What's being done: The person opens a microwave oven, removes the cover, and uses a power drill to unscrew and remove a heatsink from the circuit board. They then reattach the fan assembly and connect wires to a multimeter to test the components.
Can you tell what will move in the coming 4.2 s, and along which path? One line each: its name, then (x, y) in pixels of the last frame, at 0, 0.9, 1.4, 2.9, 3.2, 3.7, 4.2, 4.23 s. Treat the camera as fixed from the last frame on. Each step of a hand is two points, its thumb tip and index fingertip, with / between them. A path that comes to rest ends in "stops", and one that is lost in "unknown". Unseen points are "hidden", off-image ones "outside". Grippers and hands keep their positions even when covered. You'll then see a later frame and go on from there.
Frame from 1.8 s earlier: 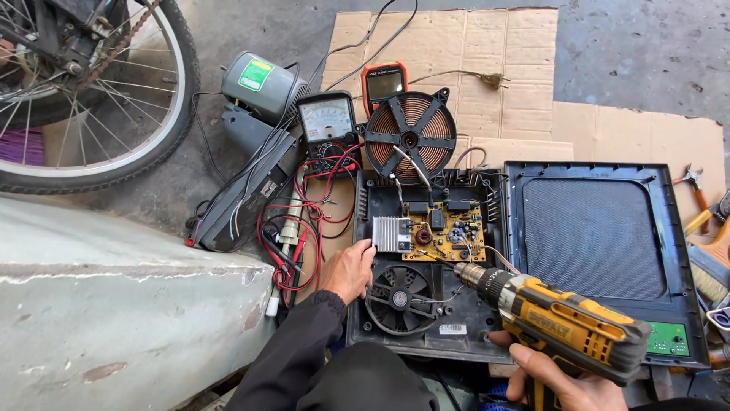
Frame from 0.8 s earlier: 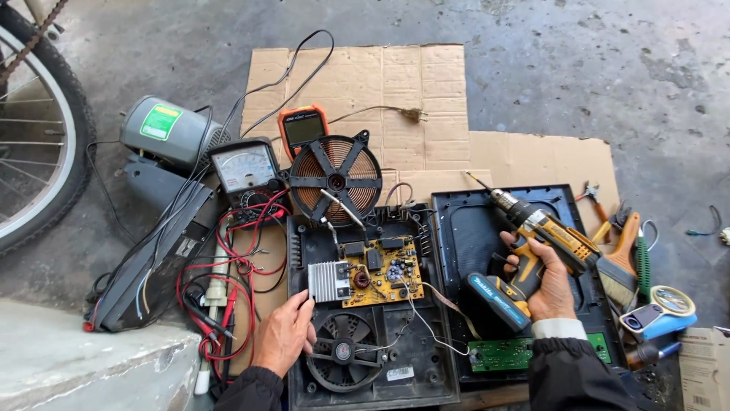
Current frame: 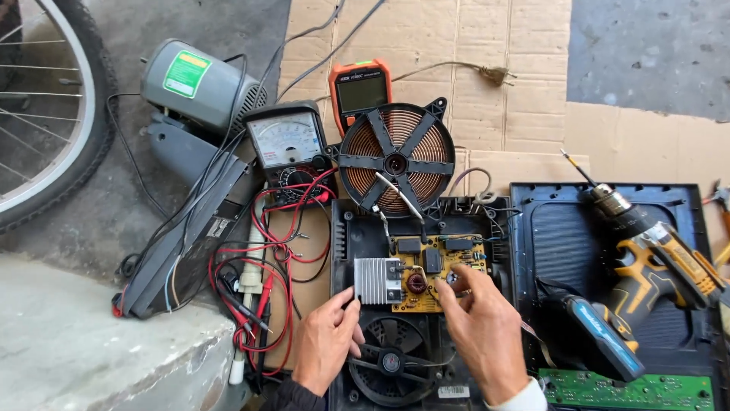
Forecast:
left hand: (357, 305)/(357, 286) (356, 303)/(355, 286) (355, 300)/(356, 282) (348, 307)/(357, 294) (348, 305)/(359, 298) (348, 312)/(356, 301) (351, 311)/(358, 311) (350, 312)/(358, 324)
right hand: (438, 288)/(453, 268) (426, 266)/(441, 258) (426, 265)/(442, 259) (423, 264)/(438, 260) (420, 271)/(436, 262) (680, 304)/(675, 302) (649, 258)/(611, 255) (653, 264)/(624, 257)

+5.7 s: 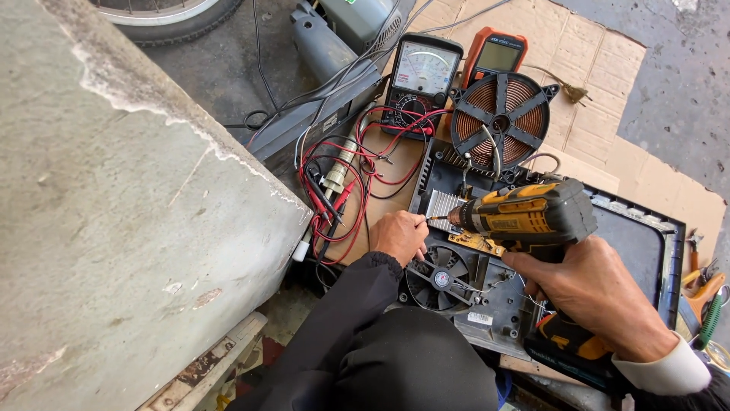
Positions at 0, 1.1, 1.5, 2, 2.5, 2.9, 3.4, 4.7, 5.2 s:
yellow and black cordless drill: (536, 226) (501, 212) (498, 209) (489, 210) (478, 209) (479, 211) (480, 207) (472, 200) (486, 194)
left hand: (421, 224)/(427, 240) (423, 224)/(426, 246) (426, 226)/(429, 224) (425, 225)/(428, 224) (424, 224)/(428, 224) (424, 224)/(427, 224) (424, 226)/(427, 225) (426, 225)/(429, 226) (425, 225)/(424, 234)
right hand: (509, 252)/(504, 249) (484, 249)/(488, 232) (463, 241)/(473, 234) (469, 243)/(476, 226) (470, 239)/(477, 217) (468, 243)/(476, 222) (469, 238)/(477, 218) (468, 236)/(477, 217) (485, 236)/(490, 219)

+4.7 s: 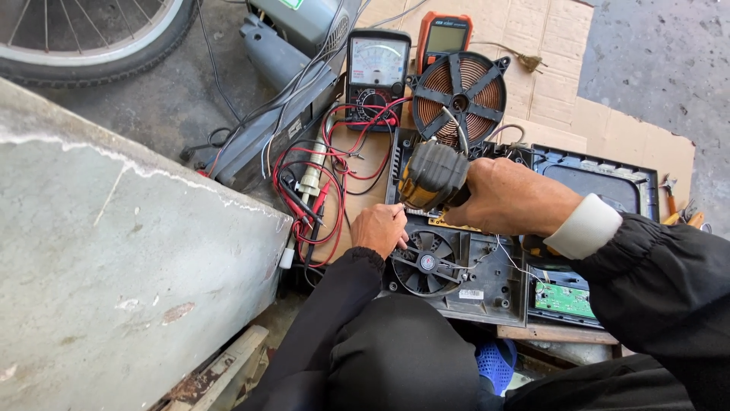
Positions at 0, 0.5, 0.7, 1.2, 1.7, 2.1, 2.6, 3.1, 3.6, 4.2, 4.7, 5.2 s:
yellow and black cordless drill: (439, 180) (450, 171) (540, 131) outside outside outside outside (724, 231) outside outside outside outside
left hand: (405, 213)/(410, 213) (404, 213)/(405, 222) (403, 214)/(403, 196) (412, 212)/(412, 195) (498, 266)/(484, 248) (449, 238)/(435, 225) (449, 225)/(445, 226) (447, 226)/(449, 231) (454, 222)/(452, 226) (482, 241)/(477, 233) (478, 266)/(491, 260) (477, 263)/(488, 261)
right hand: (437, 215)/(445, 195) (448, 212)/(454, 195) (508, 187)/(503, 134) outside/(698, 207) outside outside outside/(697, 238) (729, 238)/(685, 230) outside outside outside outside

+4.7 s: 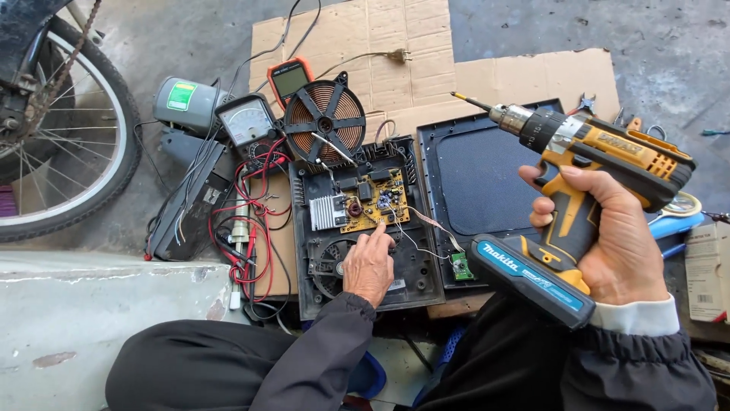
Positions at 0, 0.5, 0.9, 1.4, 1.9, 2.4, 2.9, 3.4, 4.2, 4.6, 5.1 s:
yellow and black cordless drill: (579, 183) (581, 179) (584, 177) (604, 178) outside outside hidden hidden hidden hidden (698, 96)
round copper induction coil: (324, 123) (324, 123) (324, 123) (324, 123) (324, 123) (324, 123) (324, 123) (324, 123) (328, 125) (315, 130) (339, 203)
left hand: (382, 258)/(389, 249) (386, 255)/(392, 250) (380, 258)/(389, 251) (354, 258)/(364, 247) (392, 276)/(388, 252) (336, 267)/(335, 249) (287, 258)/(298, 257) (273, 234)/(271, 226) (289, 132)/(283, 135) (257, 141)/(272, 149) (294, 224)/(301, 218)
right hand: (564, 170)/(560, 149) (564, 171)/(561, 156) (562, 174)/(557, 157) (589, 180)/(562, 178) outside outside unknown

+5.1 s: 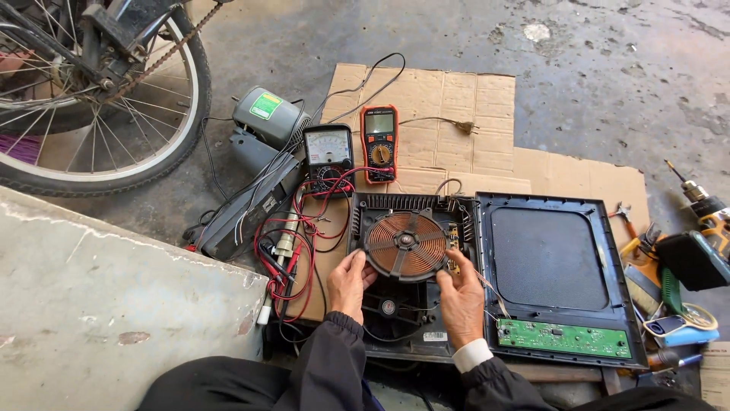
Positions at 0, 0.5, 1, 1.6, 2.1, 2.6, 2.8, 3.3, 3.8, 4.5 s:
left hand: (362, 254)/(362, 249) (361, 263)/(357, 256) (379, 282)/(369, 278) (405, 298)/(380, 282) (361, 273)/(361, 266) (364, 273)/(362, 266) stops
right hand: (440, 273)/(443, 253) (434, 287)/(442, 263) (444, 282)/(452, 264) (449, 282)/(454, 269) (458, 290)/(457, 274) (457, 301)/(460, 288) (457, 294)/(456, 290) (456, 294)/(453, 294) (456, 292)/(454, 291) (488, 298)/(484, 295)

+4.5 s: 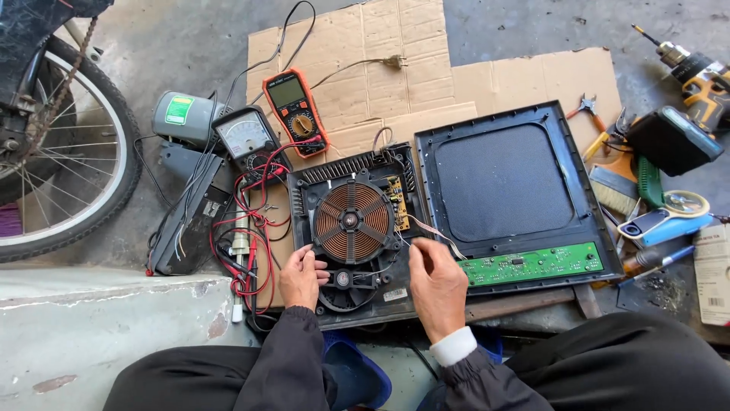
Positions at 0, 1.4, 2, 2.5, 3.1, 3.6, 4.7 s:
left hand: (308, 254)/(310, 246) (384, 246)/(391, 223) (393, 248)/(396, 237) (318, 240)/(305, 223) (322, 223)/(310, 216) (325, 222)/(307, 210) (359, 170)/(366, 169)
right hand: (410, 251)/(406, 249) (401, 258)/(397, 253) (406, 264)/(404, 262) (402, 254)/(405, 247) (392, 249)/(397, 236) (394, 250)/(398, 237) (395, 242)/(400, 242)

